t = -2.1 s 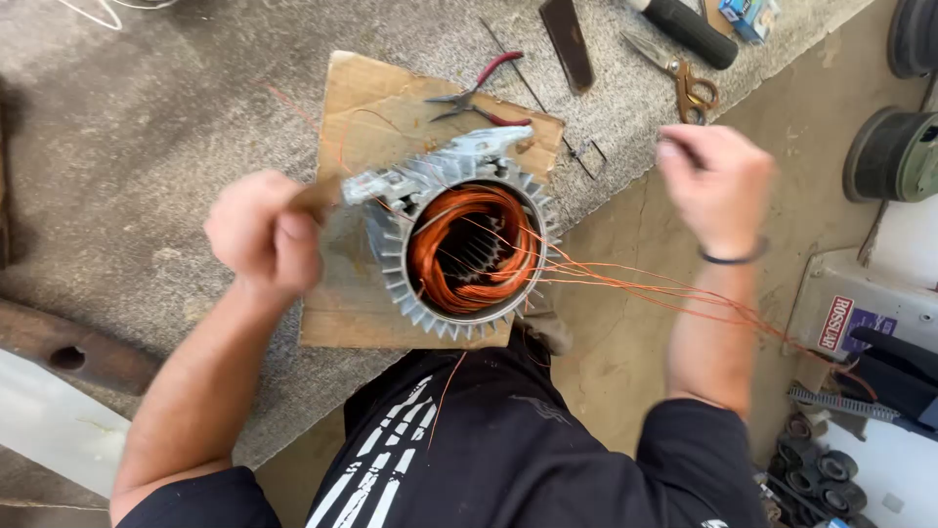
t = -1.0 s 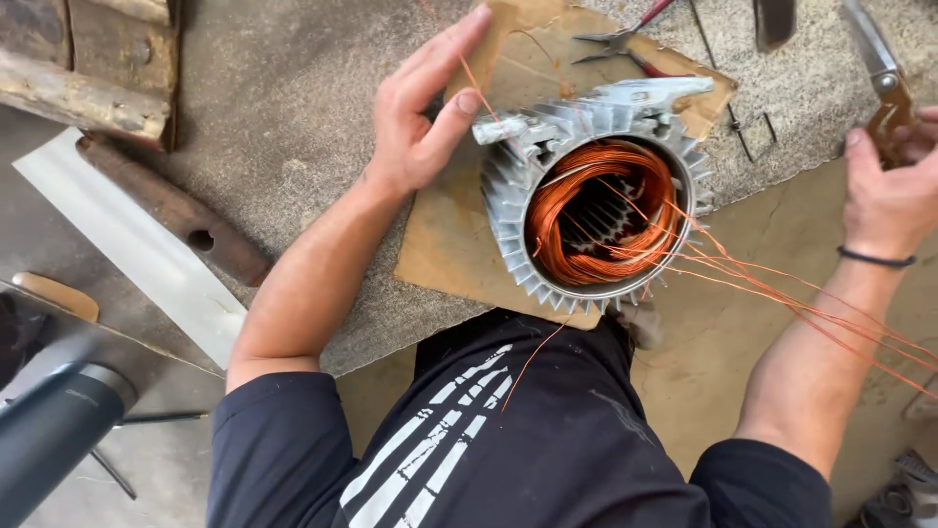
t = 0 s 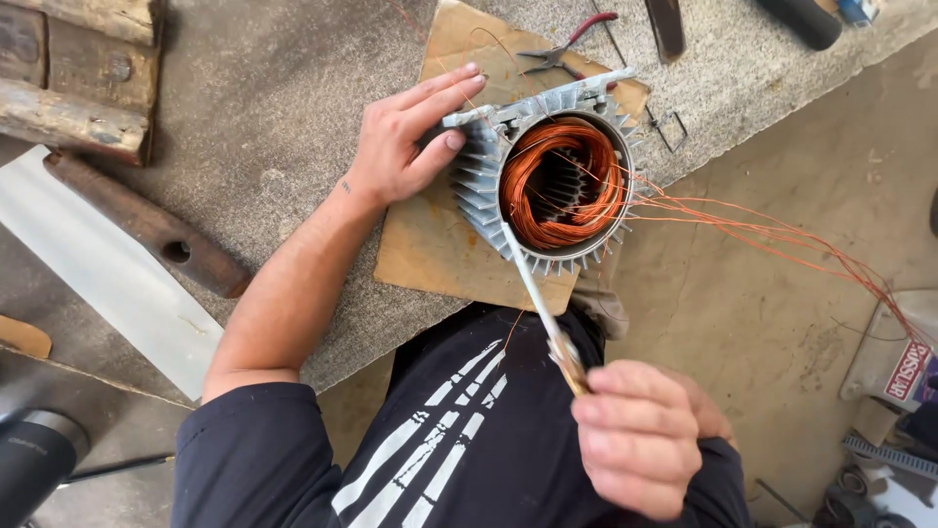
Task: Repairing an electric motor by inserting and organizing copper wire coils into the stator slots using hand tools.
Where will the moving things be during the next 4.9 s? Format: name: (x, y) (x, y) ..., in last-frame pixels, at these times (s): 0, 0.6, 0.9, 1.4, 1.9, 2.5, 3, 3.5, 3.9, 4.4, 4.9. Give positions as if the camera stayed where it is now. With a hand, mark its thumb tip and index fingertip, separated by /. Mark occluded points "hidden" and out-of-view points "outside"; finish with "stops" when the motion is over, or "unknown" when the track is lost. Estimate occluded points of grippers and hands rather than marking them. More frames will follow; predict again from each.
brass-handled scissors: (561, 348) (582, 288) (566, 285) (530, 294) (521, 295) (524, 265) (501, 266) (514, 248) (514, 254) (478, 278) (491, 290)
left hand: (461, 133)/(482, 85) (466, 126)/(485, 83) (466, 135)/(482, 89) (474, 185)/(484, 99) (475, 181)/(482, 103) (480, 178)/(485, 102) (476, 180)/(481, 109) (465, 179)/(465, 101) (468, 178)/(464, 110) (474, 174)/(463, 106) (473, 168)/(454, 102)
right hand: (602, 465)/(602, 471) (664, 401)/(662, 387) (636, 401)/(630, 388) (558, 415)/(538, 398) (573, 423)/(578, 405) (561, 387)/(542, 364) (481, 394)/(461, 381) (462, 395)/(436, 376) (467, 404)/(439, 391) (478, 429)/(470, 414) (493, 416)/(503, 438)

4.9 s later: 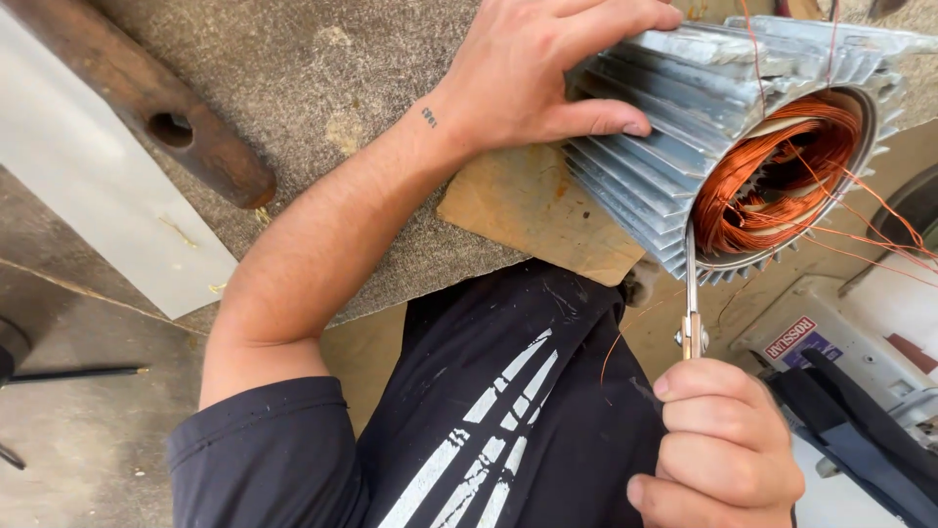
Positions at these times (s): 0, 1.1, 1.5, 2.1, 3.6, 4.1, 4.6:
brass-handled scissors: (692, 331) (687, 329) (683, 335) (671, 334) (651, 315) (649, 317) (643, 315)
right hand: (655, 479)/(639, 487) (634, 482)/(631, 481) (640, 492)/(627, 481) (629, 464)/(609, 464) (600, 438)/(572, 424) (588, 448)/(567, 420) (577, 438)/(554, 415)

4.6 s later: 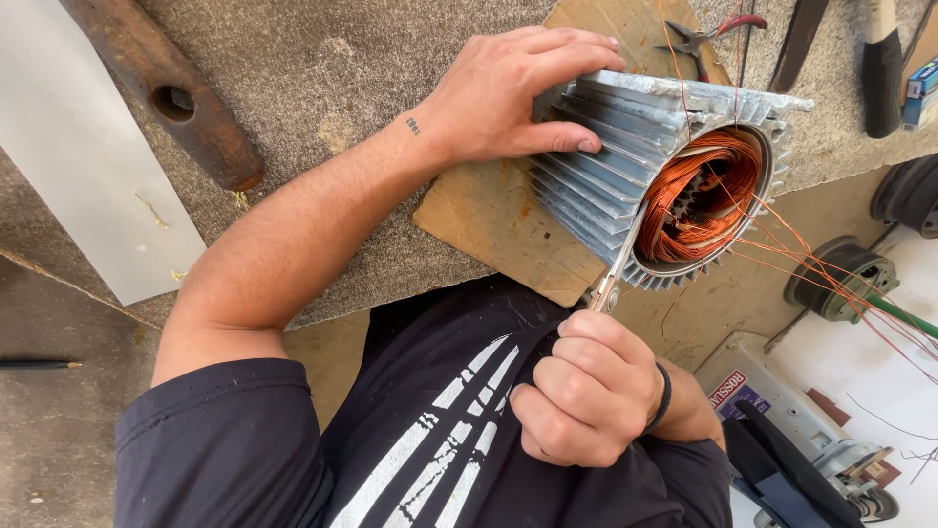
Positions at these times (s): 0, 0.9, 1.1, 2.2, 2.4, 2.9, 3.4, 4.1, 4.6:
brass-handled scissors: (605, 292) (617, 298) (612, 295) (682, 423) (811, 494) (832, 223) (801, 97) stops
tan insulation paper strip: hidden hidden hidden hidden hidden (558, 30) (575, 0) (650, 376) (657, 399)
left hand: (601, 146)/(618, 67) (602, 146)/(619, 67) (600, 147)/(617, 68) (601, 146)/(621, 72) (596, 149)/(617, 63) (534, 48)/(581, 0) (560, 34)/(587, 21) (667, 355)/(646, 338) (645, 393)/(607, 381)
right hand: (547, 404)/(524, 389) (563, 412)/(543, 397) (548, 392)/(530, 388) outside/(677, 525) outside (833, 270)/(860, 253) (815, 144)/(830, 124) (611, 377)/(649, 399) (705, 389)/(684, 377)

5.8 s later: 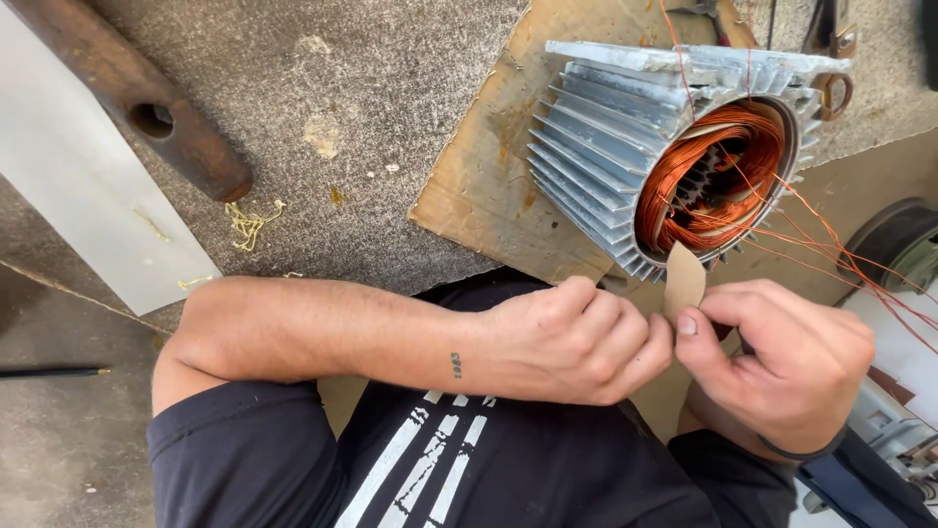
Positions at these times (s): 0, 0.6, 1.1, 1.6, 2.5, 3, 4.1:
finned motor stator with copper coils: (686, 164) (686, 164) (686, 164) (686, 164) (673, 164) (633, 136) (633, 136)
tan insulation paper strip: (683, 286) (663, 266) (648, 227) (611, 259) (556, 203) (561, 208) hidden
left hand: (646, 330)/(643, 321) (632, 357)/(612, 384) (629, 379)/(611, 393) (675, 250)/(632, 251) (658, 301)/(622, 192) (493, 236)/(480, 190) (381, 2)/(371, 41)
right hand: (690, 293)/(698, 316) (683, 250)/(724, 289) (658, 218)/(674, 263) (663, 287)/(659, 266) (674, 286)/(672, 270) (808, 207)/(802, 204) (621, 184)/(627, 150)

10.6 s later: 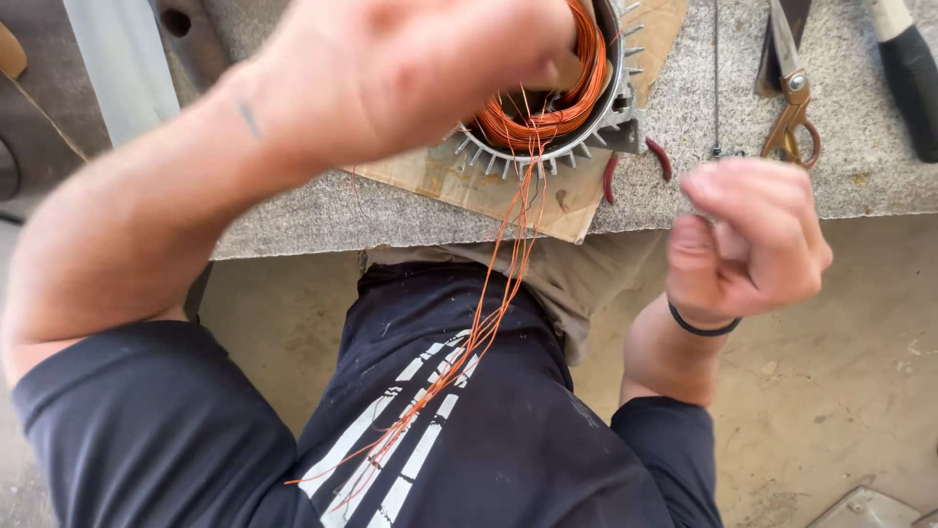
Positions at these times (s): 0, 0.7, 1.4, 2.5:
tan insulation paper strip: (554, 70) (621, 33) outside (564, 58)
left hand: (545, 58)/(556, 91) (576, 2)/(612, 1) outside (580, 34)/(540, 12)
right hand: (669, 207)/(687, 178) (623, 51)/(621, 58) (602, 26)/outside (579, 84)/(585, 98)

